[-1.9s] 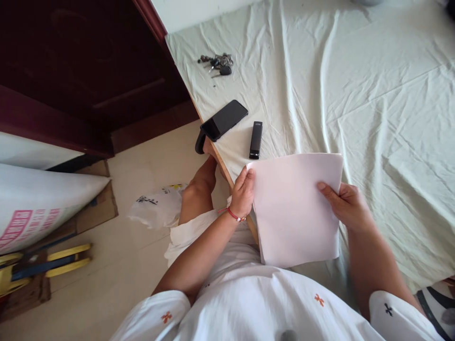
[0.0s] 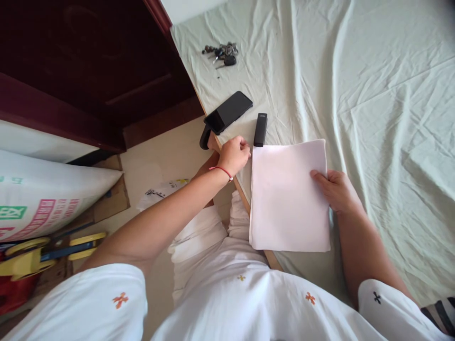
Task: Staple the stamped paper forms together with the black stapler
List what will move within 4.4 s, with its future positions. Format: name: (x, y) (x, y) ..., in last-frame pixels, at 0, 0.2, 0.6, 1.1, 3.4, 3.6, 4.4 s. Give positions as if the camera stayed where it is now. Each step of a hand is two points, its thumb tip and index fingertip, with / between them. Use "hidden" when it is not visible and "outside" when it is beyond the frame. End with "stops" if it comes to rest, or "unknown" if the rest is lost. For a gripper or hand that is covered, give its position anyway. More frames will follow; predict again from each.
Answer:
stack of stamped paper forms: (289, 197) (289, 197) (289, 196) (295, 214) (274, 229) (268, 228) (241, 228)
loose white paper sheets: hidden hidden hidden hidden hidden (311, 204) (289, 219)
left hand: (247, 147)/(249, 148) (243, 146)/(256, 137) (253, 152)/(265, 145) (243, 161)/(249, 150) (248, 231)/(252, 218) (248, 231)/(252, 218) (247, 232)/(248, 216)
right hand: (309, 171)/(310, 183) (309, 172)/(309, 183) (309, 172)/(309, 182) (317, 188)/(318, 199) unknown

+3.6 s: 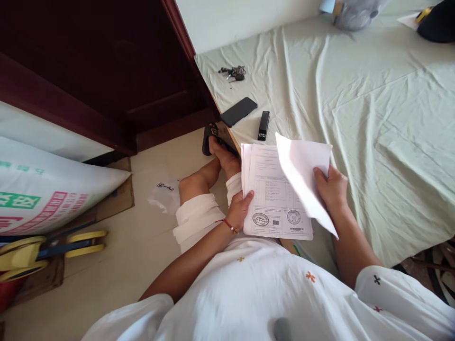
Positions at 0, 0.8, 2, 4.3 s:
stack of stamped paper forms: (272, 192) (249, 193) (277, 197) (254, 198)
loose white paper sheets: (306, 178) (289, 191) hidden (297, 178)
left hand: (256, 190)/(258, 189) (255, 192)/(254, 187) (257, 195)/(257, 192) (249, 191)/(246, 199)
right hand: (315, 169)/(320, 176) (307, 173)/(308, 172) unknown

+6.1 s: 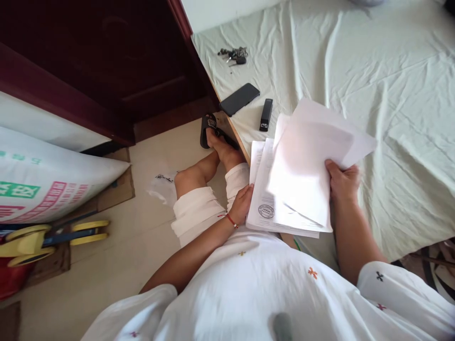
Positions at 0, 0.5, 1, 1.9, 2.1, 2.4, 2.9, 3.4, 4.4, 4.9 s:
stack of stamped paper forms: (264, 192) (272, 218) (273, 217) (277, 184) (278, 185) (279, 184) (279, 184) (265, 210) (263, 215) (264, 215)
loose white paper sheets: hidden (300, 168) (297, 167) (354, 149) (384, 174) (389, 172) (357, 132) (297, 167) (291, 167) (291, 166)

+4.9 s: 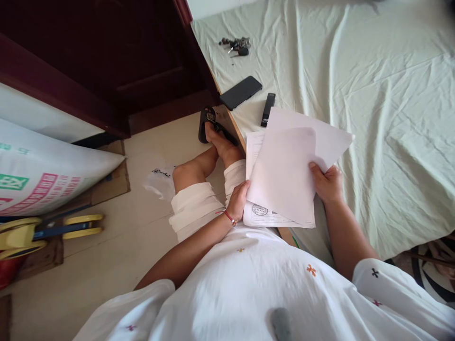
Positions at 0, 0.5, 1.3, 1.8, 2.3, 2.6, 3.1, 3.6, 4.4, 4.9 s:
stack of stamped paper forms: (263, 212) (262, 211) (279, 180) (279, 180) (281, 182) (253, 177) (283, 182) stops
loose white paper sheets: (291, 163) (295, 164) (406, 160) (412, 164) (333, 144) (293, 176) hidden hidden hidden hidden
right hand: (311, 163)/(314, 174) (317, 161)/(318, 165) (357, 160)/(346, 172) (359, 159)/(347, 155) (332, 159)/(329, 159) (315, 163)/(317, 163) (306, 167)/(317, 174) (304, 166)/(315, 173) (303, 166)/(312, 171) (305, 166)/(314, 153)

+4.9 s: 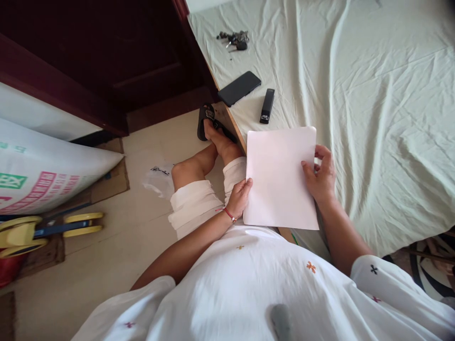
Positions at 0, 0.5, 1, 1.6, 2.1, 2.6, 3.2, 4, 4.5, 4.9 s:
stack of stamped paper forms: (281, 178) (279, 179) (281, 179) (293, 149) (306, 139) (297, 158) (295, 156) (305, 160) (305, 157) (304, 151)
left hand: (253, 178)/(259, 184) (254, 178)/(259, 185) (264, 187)/(266, 190) (266, 162)/(265, 173) (267, 125)/(268, 132) (266, 127)/(269, 125) (268, 125)/(276, 107) (274, 114)/(275, 117) (279, 121)/(273, 124) (272, 112)/(264, 122)
right hand: (305, 163)/(313, 149) (301, 165)/(297, 161) (302, 166)/(298, 160) (310, 161)/(305, 161) unknown

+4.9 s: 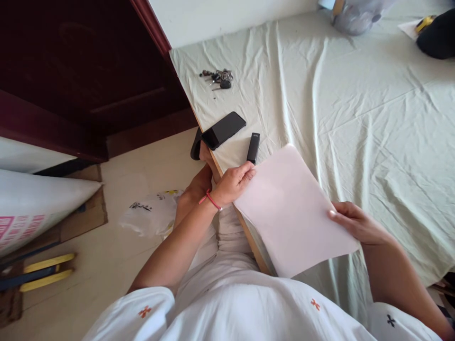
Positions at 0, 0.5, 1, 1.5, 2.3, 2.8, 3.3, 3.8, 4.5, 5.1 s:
stack of stamped paper forms: (293, 211) (302, 186) (313, 199) (302, 177) (296, 199) (288, 218) (284, 219) (284, 217) (281, 210) (284, 209)
left hand: (257, 171)/(249, 179) (251, 170)/(245, 178) (262, 189)/(260, 182) (247, 188)/(241, 193) (265, 188)/(268, 177) (262, 187)/(267, 191) (253, 177)/(252, 186) (250, 170)/(247, 171) (241, 162)/(248, 151) (250, 159)/(254, 154)
right hand: (327, 210)/(320, 217) (323, 211)/(323, 200) (327, 207)/(330, 201) (325, 204)/(329, 196) (347, 219)/(339, 208) (309, 199)/(309, 206) (311, 193)/(307, 195) (302, 185)/(302, 191) (301, 181)/(303, 189) (304, 181)/(304, 186)

